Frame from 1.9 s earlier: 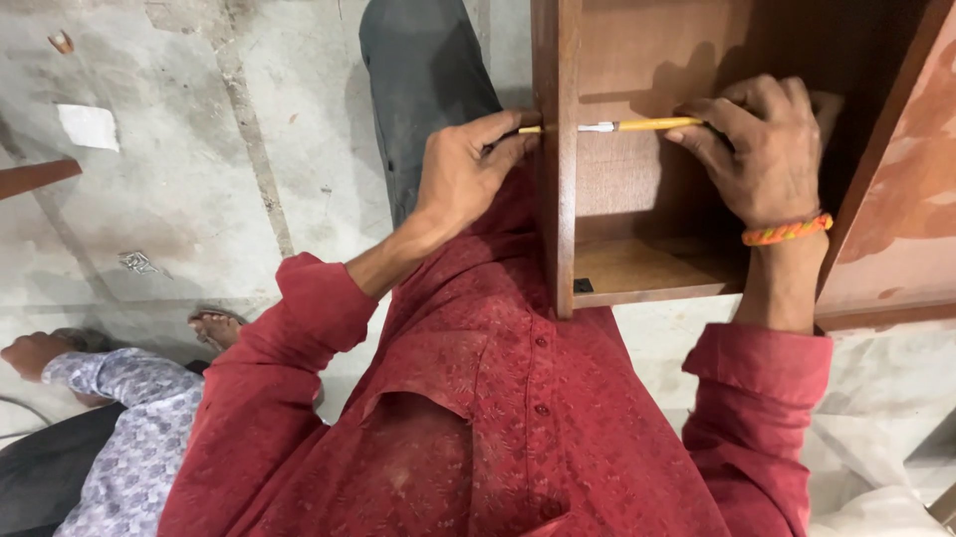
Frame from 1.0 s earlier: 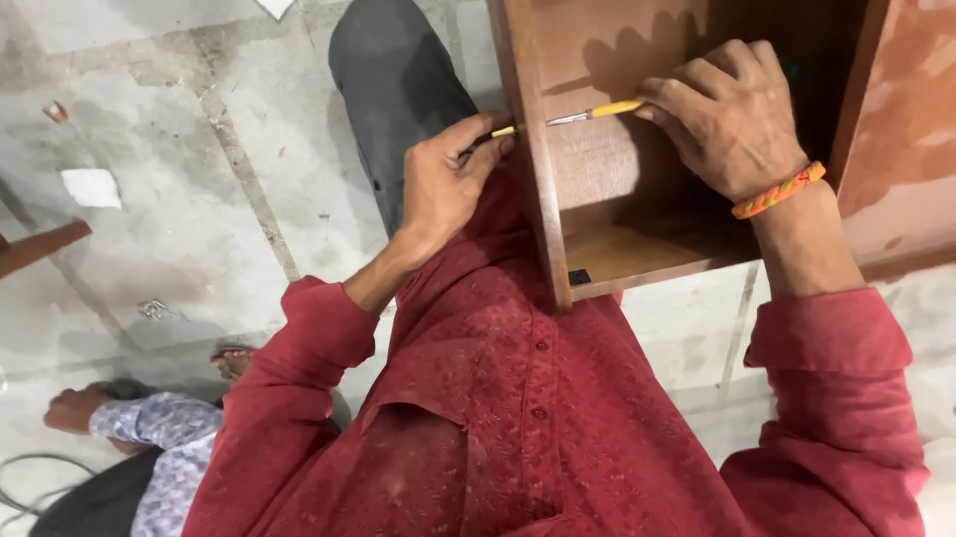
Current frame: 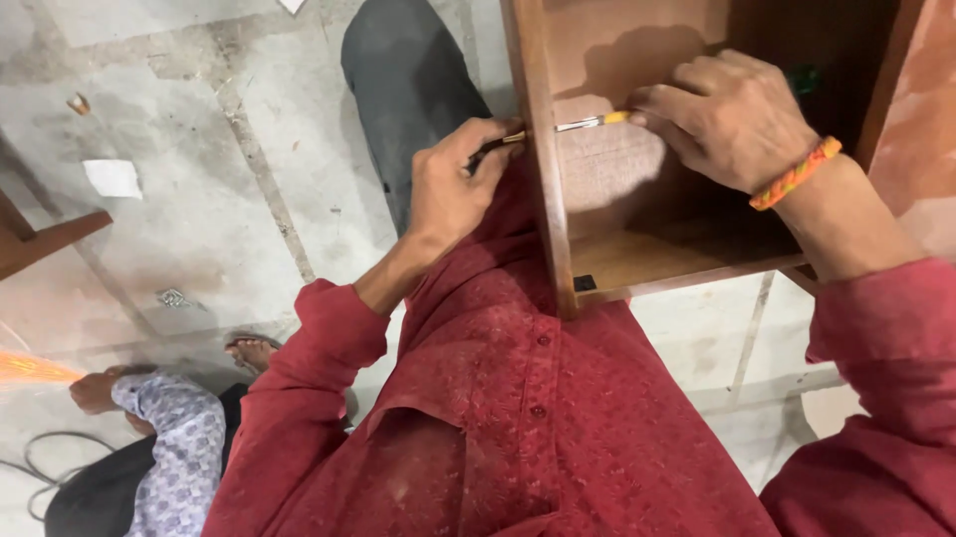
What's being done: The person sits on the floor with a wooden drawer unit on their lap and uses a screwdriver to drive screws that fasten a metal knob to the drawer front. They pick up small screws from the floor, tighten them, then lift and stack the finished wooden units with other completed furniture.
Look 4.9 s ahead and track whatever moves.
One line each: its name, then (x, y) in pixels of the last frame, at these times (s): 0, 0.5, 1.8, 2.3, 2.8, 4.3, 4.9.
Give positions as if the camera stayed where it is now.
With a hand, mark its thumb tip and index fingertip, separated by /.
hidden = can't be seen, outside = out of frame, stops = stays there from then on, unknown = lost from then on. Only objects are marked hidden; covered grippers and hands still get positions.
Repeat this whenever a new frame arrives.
green and yellow screwdriver: (680, 106) (692, 111) (683, 127) (680, 110) (696, 106) (669, 109) (670, 99)
left hand: (501, 150)/(508, 127) (503, 152)/(508, 132) (510, 153)/(514, 132) (518, 150)/(524, 130) (509, 148)/(512, 153) (502, 154)/(498, 161) (489, 150)/(492, 161)
right hand: (642, 125)/(652, 104) (624, 141)/(624, 114) (608, 146)/(632, 127) (620, 141)/(605, 118) (589, 142)/(604, 125) (573, 137)/(593, 124) (570, 139)/(597, 128)

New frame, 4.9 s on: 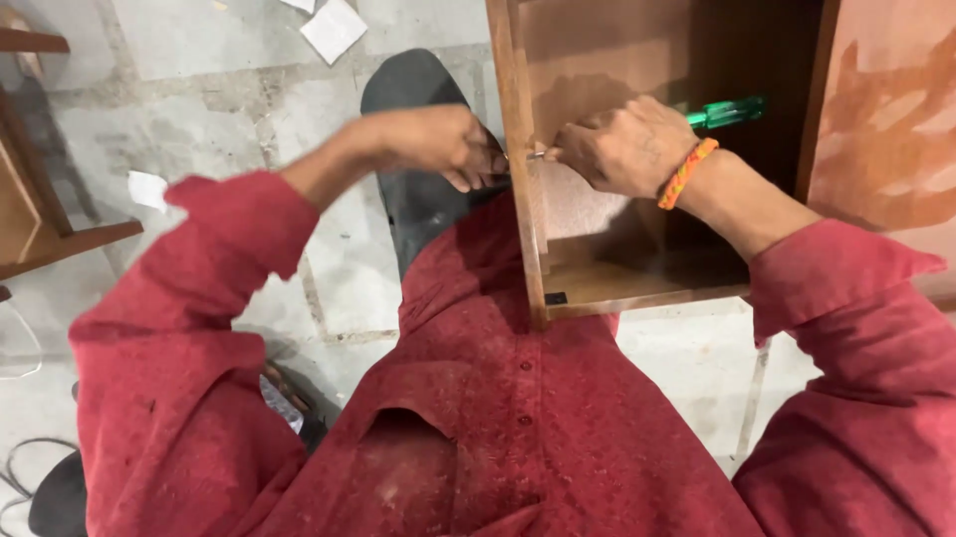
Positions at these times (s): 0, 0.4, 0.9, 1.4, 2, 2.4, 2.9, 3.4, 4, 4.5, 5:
green and yellow screwdriver: (647, 130) (645, 141) (649, 141) (645, 146) (711, 178) (654, 199) (689, 165) (738, 167) (661, 155) (656, 167) (648, 158)
brass drawer knob: (500, 164) (500, 161) (508, 164) (514, 161) (525, 159) (525, 159) (525, 159) (525, 159) (501, 159) (500, 165) (495, 171)
left hand: (482, 168)/(486, 179) (478, 181)/(479, 173) (482, 183)/(474, 179) (507, 188)/(510, 149) (688, 254)/(684, 189) (647, 255)/(639, 217) (547, 236)/(556, 231) (537, 219)/(556, 215) (490, 165)/(495, 150) (488, 165)/(495, 163) (485, 174)/(488, 172)
right hand: (555, 161)/(582, 154) (558, 162)/(573, 158) (555, 165)/(577, 161) (571, 162)/(584, 171) (790, 124)/(739, 138) (642, 270)/(660, 213) (683, 220)/(703, 184) (732, 220)/(730, 186) (677, 172)/(674, 154) (661, 180)/(665, 165) (662, 168)/(663, 151)

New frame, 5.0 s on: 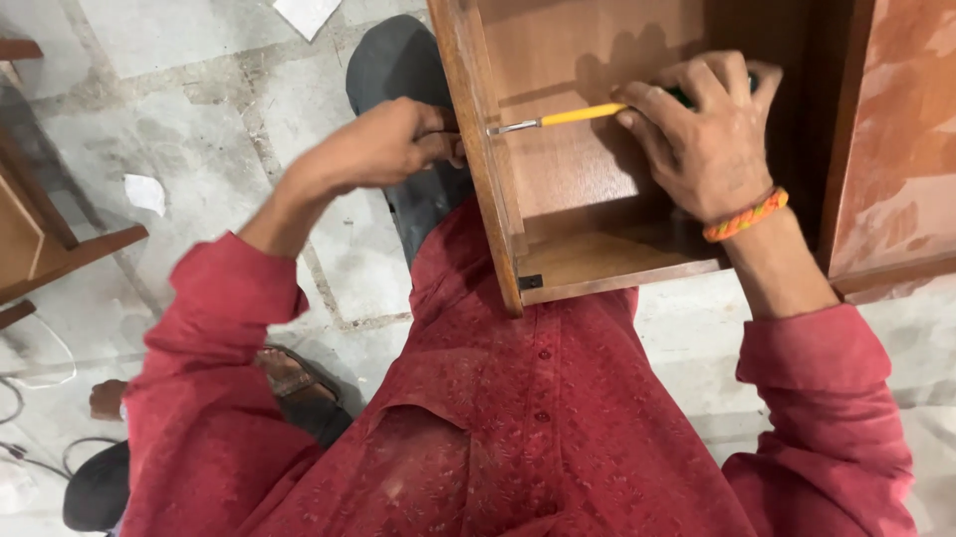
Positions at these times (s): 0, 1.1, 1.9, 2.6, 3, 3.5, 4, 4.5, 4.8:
green and yellow screwdriver: (620, 107) (627, 125) (643, 117) (630, 137) (634, 128) (629, 120) stops
brass drawer knob: (454, 140) (468, 160) (476, 165) (479, 169) (473, 161) (469, 158) (469, 157) (472, 156) (468, 166)
left hand: (448, 146)/(454, 143) (442, 170)/(434, 170) (450, 170)/(451, 180) (447, 182)/(438, 183) (456, 171)/(442, 174) (462, 164)/(468, 165) (463, 164)/(463, 168) (465, 166)/(466, 171) (442, 171)/(443, 179)
right hand: (636, 116)/(635, 97) (629, 136)/(665, 115) (632, 131)/(658, 97) (627, 144)/(667, 123) (635, 151)/(662, 116) (632, 136)/(645, 111) (630, 139)/(649, 116) (636, 142)/(652, 113) (631, 136)/(661, 107)

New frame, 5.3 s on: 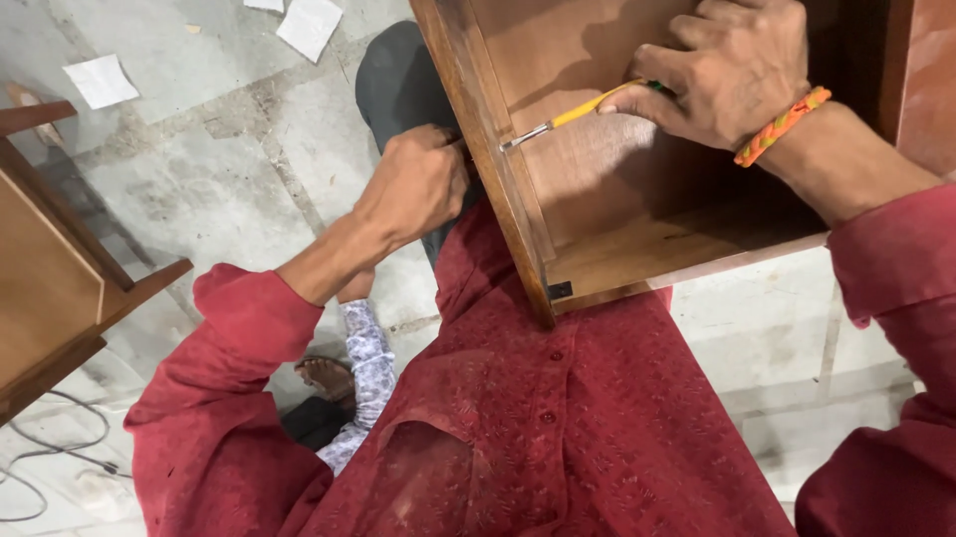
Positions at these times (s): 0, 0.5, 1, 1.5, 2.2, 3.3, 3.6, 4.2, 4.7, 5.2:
green and yellow screwdriver: (621, 90) (623, 98) (662, 157) (835, 292) outside outside outside outside outside outside
wooden drawer: (669, 112) (669, 112) (669, 112) (616, 83) outside outside stops
wooden drawer: hidden hidden hidden hidden hidden (684, 27) (708, 4) outside outside outside
brass drawer knob: (463, 157) (467, 152) (447, 137) (450, 118) outside outside stops
brass drawer knob: hidden hidden hidden hidden hidden hidden hidden (512, 30) (485, 53) hidden
left hand: (448, 180)/(444, 178) (460, 174)/(453, 168) (441, 149)/(447, 139) (446, 128)/(445, 119) outside outside outside (508, 43)/(510, 47) (492, 60)/(497, 56) (526, 39)/outside
right hand: (615, 108)/(667, 80) (620, 107)/(657, 76) (670, 182)/(696, 161) (850, 286)/(801, 270) outside/(917, 302) outside outside outside outside outside

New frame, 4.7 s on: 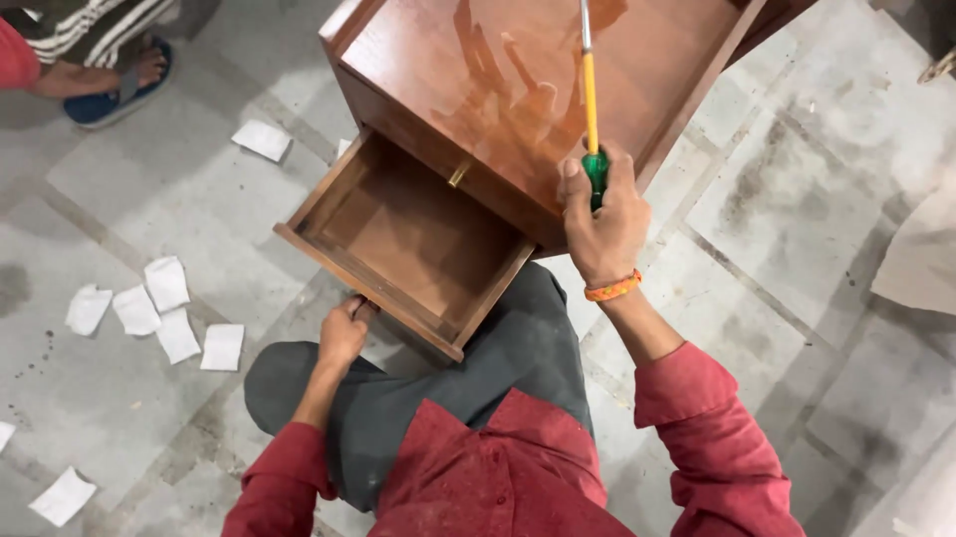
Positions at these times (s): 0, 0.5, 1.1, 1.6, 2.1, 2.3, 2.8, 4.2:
green and yellow screwdriver: (592, 119) (577, 115) (461, 240) (414, 251) (407, 222) stops
wooden drawer: (411, 242) (389, 245) (381, 236) (378, 222) stops
brass drawer knob: (360, 304) hidden hidden (370, 288) (373, 297) (365, 300) (354, 293) (353, 288)
left hand: (365, 305)/(370, 301) (367, 283)/(348, 271) (372, 288)/(350, 269) (367, 290)/(378, 290) (374, 307)/(379, 311) (369, 313)/(374, 312) (354, 296)/(353, 288) (358, 297)/(356, 284)
right hand: (573, 161)/(592, 142) (556, 159)/(571, 141) (486, 278)/(474, 256) (423, 262)/(409, 264) (422, 221)/(421, 218) (427, 215)/(425, 215) (418, 217)/(411, 210) (416, 219)/(408, 215)

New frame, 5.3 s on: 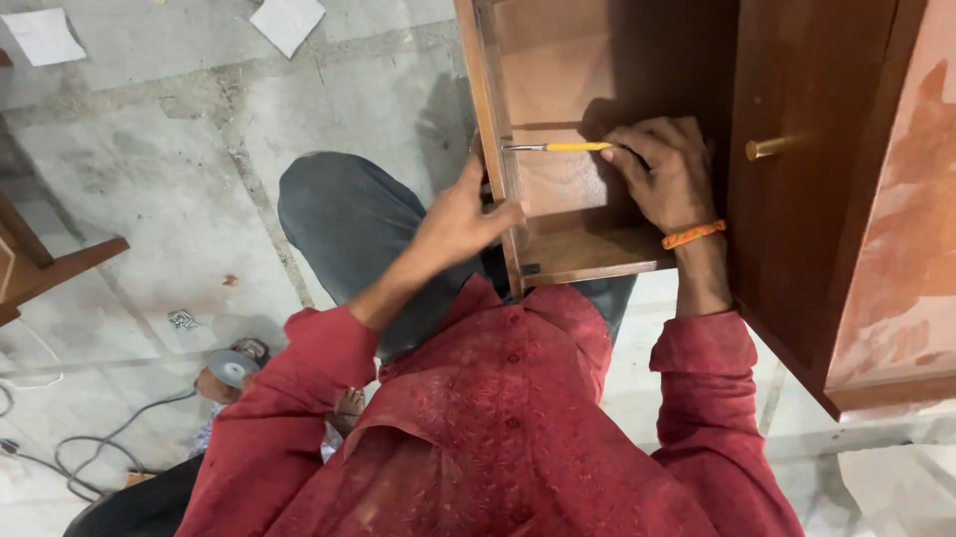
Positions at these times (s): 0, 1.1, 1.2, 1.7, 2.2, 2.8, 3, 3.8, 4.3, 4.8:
green and yellow screwdriver: (600, 146) (590, 143) (583, 141) (565, 145) (565, 153) (572, 145) (567, 164) (565, 164) (552, 161) (544, 162)
brass drawer knob: hidden (488, 158) (469, 161) (450, 151) (451, 157) (464, 154) (467, 176) (466, 168) (441, 167) (438, 173)
left hand: (512, 205)/(474, 128) (468, 169)/(470, 162) (463, 170)/(464, 174) (448, 183)/(448, 174) (455, 172)/(461, 157) (453, 175)/(448, 165) (454, 175)/(467, 177) (456, 186)/(453, 171) (427, 175)/(456, 169) (447, 183)/(447, 174)
right hand: (608, 151)/(615, 134) (597, 143)/(613, 138) (592, 145)/(606, 141) (583, 153)/(600, 148) (578, 162)/(599, 153) (584, 160)/(603, 155) (582, 168)/(603, 159) (579, 164)/(602, 162) (566, 168)/(592, 157) (562, 161)/(587, 153)

